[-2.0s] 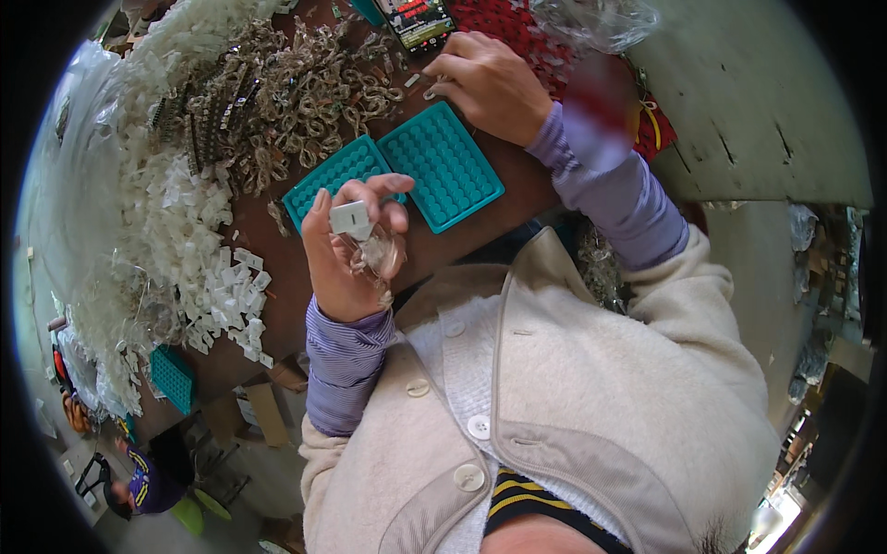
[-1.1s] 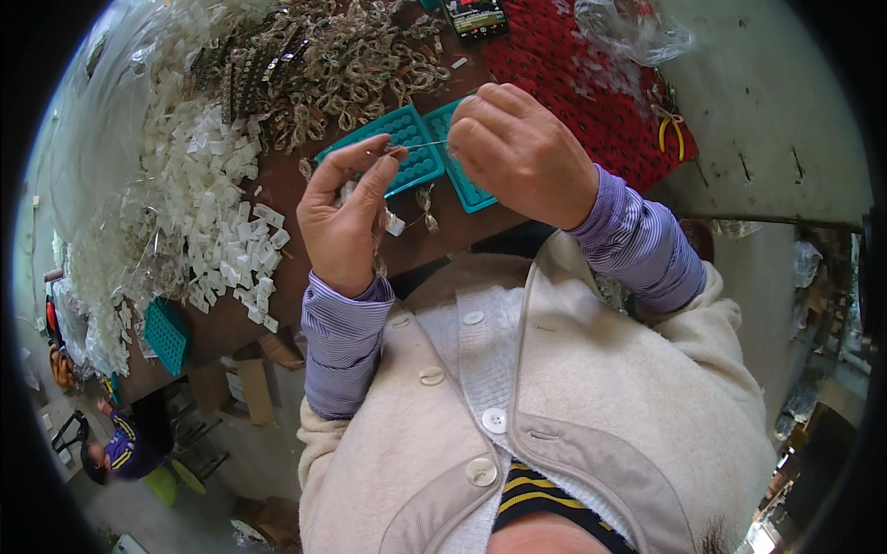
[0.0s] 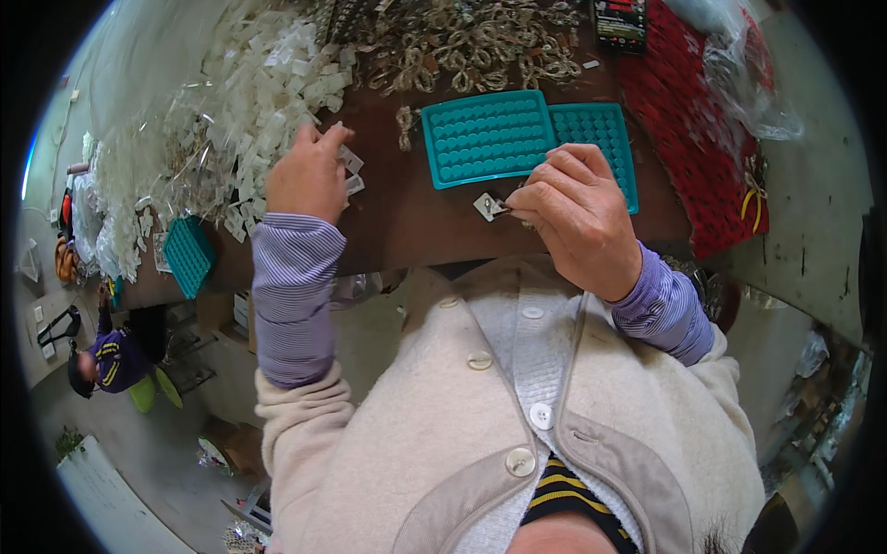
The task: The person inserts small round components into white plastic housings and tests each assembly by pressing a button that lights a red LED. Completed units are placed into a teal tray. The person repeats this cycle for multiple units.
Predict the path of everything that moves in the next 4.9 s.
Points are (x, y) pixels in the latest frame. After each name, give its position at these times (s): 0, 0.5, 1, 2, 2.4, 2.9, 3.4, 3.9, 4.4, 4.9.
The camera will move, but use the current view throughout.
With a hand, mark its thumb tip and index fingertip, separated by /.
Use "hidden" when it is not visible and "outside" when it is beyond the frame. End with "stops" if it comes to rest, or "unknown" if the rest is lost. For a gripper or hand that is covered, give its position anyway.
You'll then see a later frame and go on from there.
teal plastic tray lid: (488, 137) (488, 137) (488, 137) (488, 137) (488, 137) (481, 140) (595, 157) (593, 137) stops
white housing with bundled LED wire: hidden (391, 160) (428, 232) (453, 246) (467, 246) (375, 264) (408, 244) (446, 258) (460, 237) (464, 229)
coiled LED wire with switch: (504, 208) (468, 229) (528, 244) (525, 216) (521, 249) (426, 229) (473, 234) (504, 257) (520, 226) (523, 242)
white hinged plastic housing: hidden (429, 130) (463, 174) (483, 194) (508, 189) (382, 180) (436, 168) (484, 184) (489, 160) (507, 184)
left hand: (338, 158)/(341, 140) (418, 133)/(403, 124) (460, 201)/(459, 176) (490, 209)/(489, 191) (499, 213)/(497, 201) (373, 199)/(388, 176) (413, 189)/(434, 168) (456, 203)/(485, 187) (468, 180)/(487, 161) (511, 228)/(504, 189)
right hand: (523, 209)/(527, 206) (487, 229)/(499, 228) (513, 213)/(519, 210) (528, 218)/(539, 218) (528, 229)/(529, 221) (505, 166)/(458, 88) (573, 173)/(624, 135) (568, 161)/(579, 126) (542, 167)/(542, 158) (524, 217)/(530, 204)

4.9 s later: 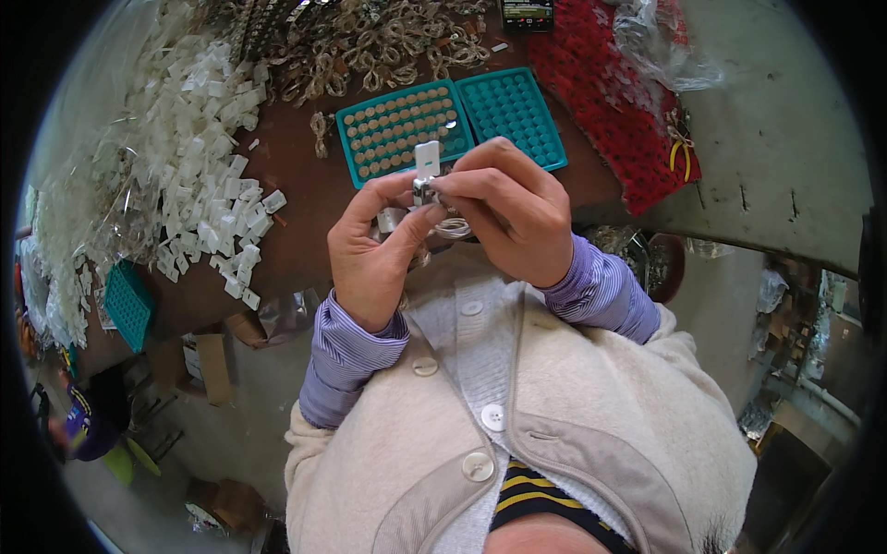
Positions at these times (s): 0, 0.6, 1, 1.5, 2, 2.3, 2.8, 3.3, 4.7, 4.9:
white housing with bundled LED wire: (389, 224) (388, 209) (386, 205) (387, 228) (416, 220) (406, 231) (486, 222) (505, 156) (468, 161) (460, 169)
coiled LED wire with switch: (452, 227) (437, 215) (444, 206) (440, 252) (464, 239) (460, 231) (543, 202) (530, 194) (531, 123) (534, 146)
white hinged plastic housing: (427, 172) (416, 153) (410, 147) (427, 177) (465, 178) (451, 189) (519, 158) (549, 143) (504, 96) (498, 103)
small silver button battery: hidden hidden (442, 136) (422, 194) hidden hidden hidden hidden hidden hidden
left hand: (437, 214)/(425, 177) (410, 172)/(417, 163) (417, 176)/(409, 156) (434, 218)/(426, 189) (453, 201)/(456, 184) (439, 201)/(446, 181) (511, 161)/(520, 170) (550, 160)/(541, 131) (495, 85)/(502, 80) (485, 88)/(505, 86)
right hand: (448, 200)/(452, 184) (466, 129)/(461, 113) (453, 152)/(453, 137) (440, 198)/(447, 184) (479, 175)/(481, 154) (471, 178)/(485, 168) (522, 181)/(553, 180) (556, 156)/(571, 135) (603, 79)/(607, 75) (598, 71)/(602, 68)

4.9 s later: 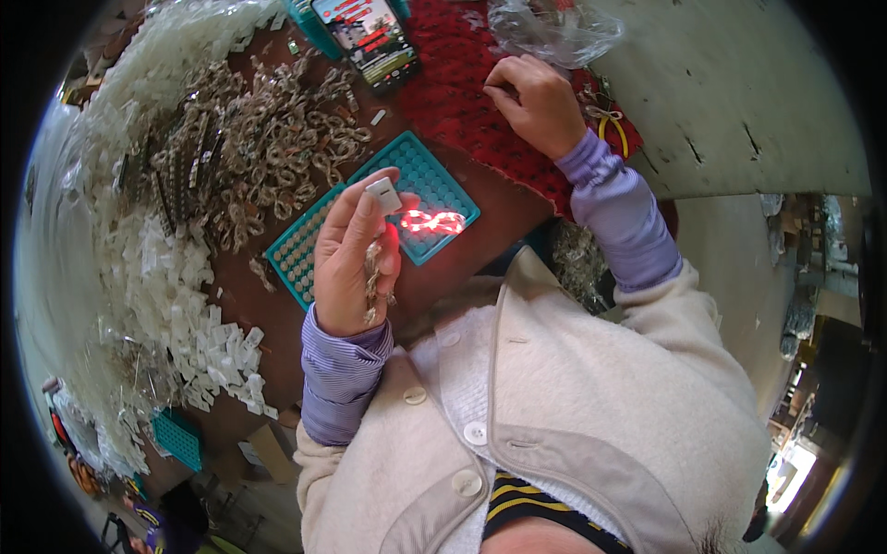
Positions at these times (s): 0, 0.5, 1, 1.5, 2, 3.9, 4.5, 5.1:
white housing with bundled LED wire: (373, 277) (387, 324) (342, 355) (276, 382) (361, 333) hidden (369, 353) (368, 372)
coiled LED wire with switch: (432, 222) (436, 295) (368, 340) (269, 371) (359, 315) hidden (363, 328) (371, 349)
white hinged plastic housing: (383, 197) (405, 254) (347, 295) (265, 347) (313, 291) (310, 339) (318, 315) (340, 329)
coiled LED wire with switch: (261, 273) (261, 273) (261, 273) (233, 250) (321, 227) (346, 343) (415, 303) (383, 303)
white hinged plastic housing: hidden hidden hidden hidden hidden (317, 306) (335, 268) (346, 283)
left hand: (363, 193)/(385, 172) (379, 247)/(398, 241) (318, 294)/(341, 284) (233, 339)/(256, 345) (346, 260)/(339, 235) (319, 323)/(307, 301) (358, 285)/(338, 272) (369, 300)/(346, 288)
right hand: (484, 90)/(486, 85) (424, 255)/(438, 246) (358, 287)/(352, 276) (251, 226)/(243, 224) (357, 214)/(357, 213) (362, 325)/(358, 326) (386, 271)/(393, 267) (384, 296)/(380, 298)

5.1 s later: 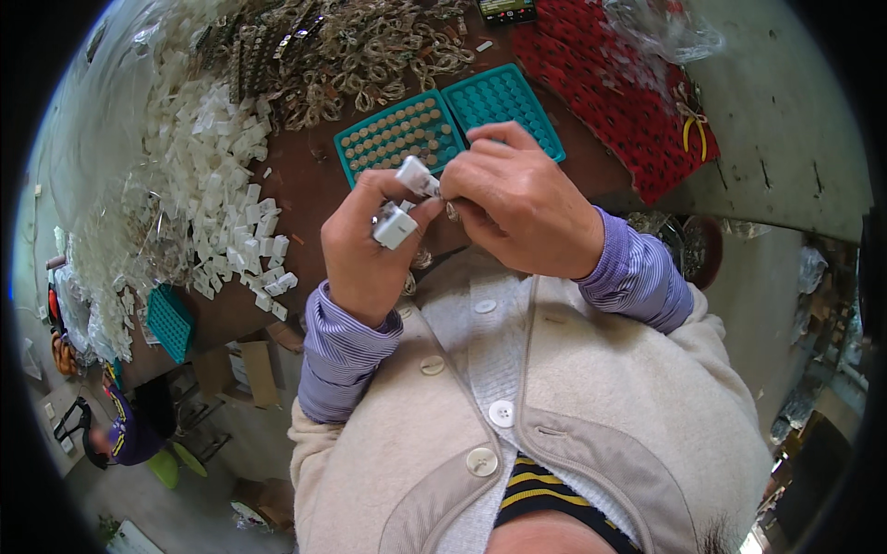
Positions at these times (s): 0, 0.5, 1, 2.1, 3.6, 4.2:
white housing with bundled LED wire: (409, 283) (428, 278) (367, 275) (432, 281) (431, 274) (442, 266)
coiled LED wire with switch: (420, 258) (433, 249) (365, 253) hidden (440, 248) (453, 238)
white hinged plastic housing: (394, 227) (395, 212) (329, 219) (403, 215) (405, 215) (416, 191)
coiled LED wire with switch: (452, 208) (459, 207) (405, 210) (470, 222) (459, 209) (495, 198)
white hinged plastic housing: (419, 177) (437, 171) (367, 164) (452, 166) (453, 165) (480, 165)
left hand: (434, 206)/(414, 186) (441, 193)/(439, 187) (355, 186)/(370, 172) (457, 207)/(446, 174) (450, 195)/(446, 176) (469, 178)/(466, 164)
right hand: (456, 200)/(454, 197) (473, 208)/(486, 200) (455, 127)/(449, 119) (470, 188)/(463, 176) (475, 184)/(470, 164) (500, 176)/(518, 160)

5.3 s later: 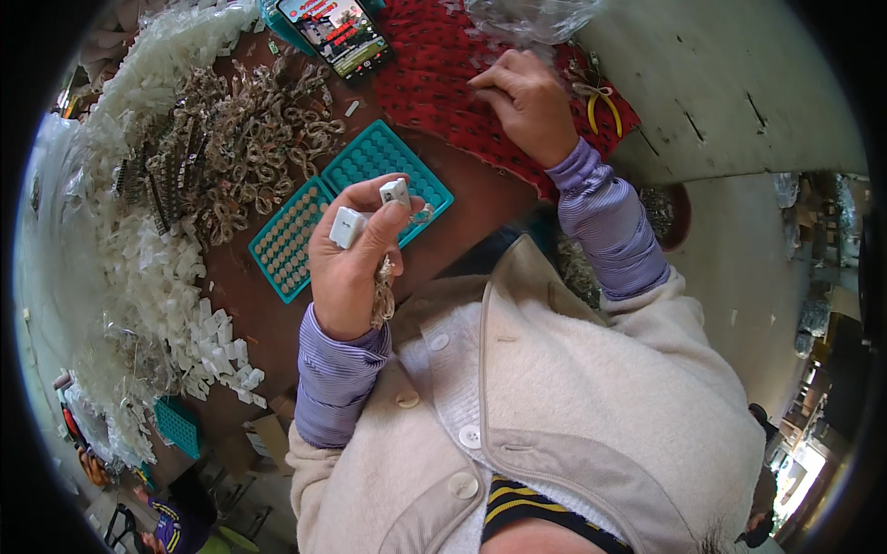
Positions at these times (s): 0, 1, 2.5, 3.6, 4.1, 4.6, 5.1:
white housing with bundled LED wire: (383, 298) (365, 342) hidden hidden hidden hidden hidden
white housing with coiled LED wire: hidden hidden (327, 301) (356, 283) hidden hidden hidden
coiled LED wire with switch: (385, 271) (360, 319) (290, 347) hidden hidden hidden hidden
white hinged plastic housing: (346, 227) (323, 281) (242, 318) hidden hidden hidden hidden
coiled LED wire with switch: (420, 213) (408, 269) hidden hidden hidden hidden hidden
white hinged plastic housing: (395, 193) (366, 250) hidden hidden hidden hidden hidden
coiled LED wire with switch: hidden hidden (272, 260) (363, 219) (385, 212) (331, 269) (327, 287)
left hand: (394, 200)/(398, 181) (350, 253)/(372, 229) (262, 279)/(246, 269) (343, 294)/(333, 284) (115, 350)/(95, 346) (236, 324)/(222, 320) (197, 308)/(191, 302)
right hand: (483, 90)/(482, 87) (398, 244)/(406, 234) (289, 268)/(282, 251) (373, 213)/(359, 208) (395, 209)/(386, 200) (347, 263)/(331, 263) (348, 276)/(341, 277)

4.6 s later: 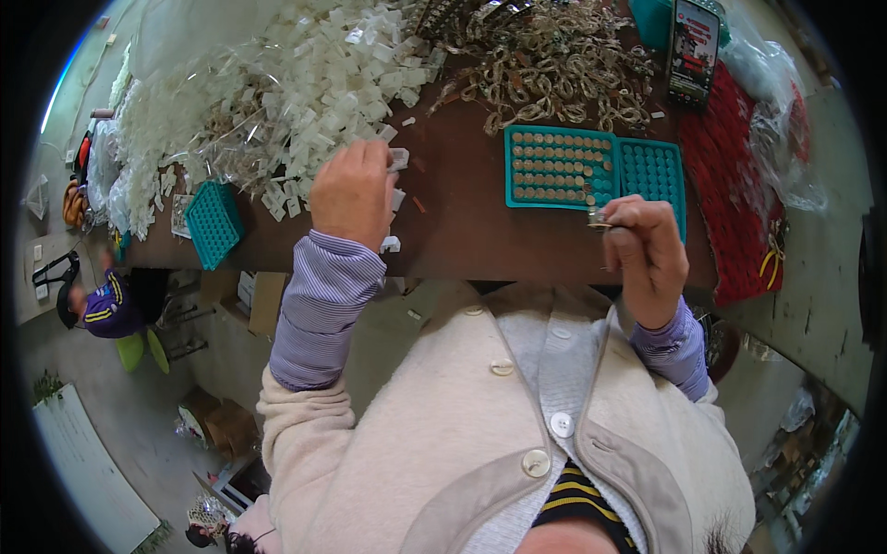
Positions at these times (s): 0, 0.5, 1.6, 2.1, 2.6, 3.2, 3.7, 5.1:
coiled LED wire with switch: (600, 220) (601, 234) (573, 225) (561, 281) (601, 243) (588, 278) (553, 245) hidden
white hinged plastic housing: hidden hidden (527, 195) (536, 223) (580, 218) (571, 225) (531, 189) (576, 218)
left hand: (396, 175)/(387, 160) (395, 128)/(398, 116) (539, 220)/(534, 197) (541, 254)/(522, 226) (579, 238)/(573, 227) (560, 229)/(560, 232) (517, 208)/(526, 192) (571, 250)/(570, 220)
right hand: (614, 228)/(614, 219) (617, 240)/(622, 239) (582, 225)/(583, 224) (556, 259)/(562, 250) (608, 243)/(619, 241) (591, 254)/(603, 257) (592, 201)/(586, 189) (585, 237)/(600, 231)

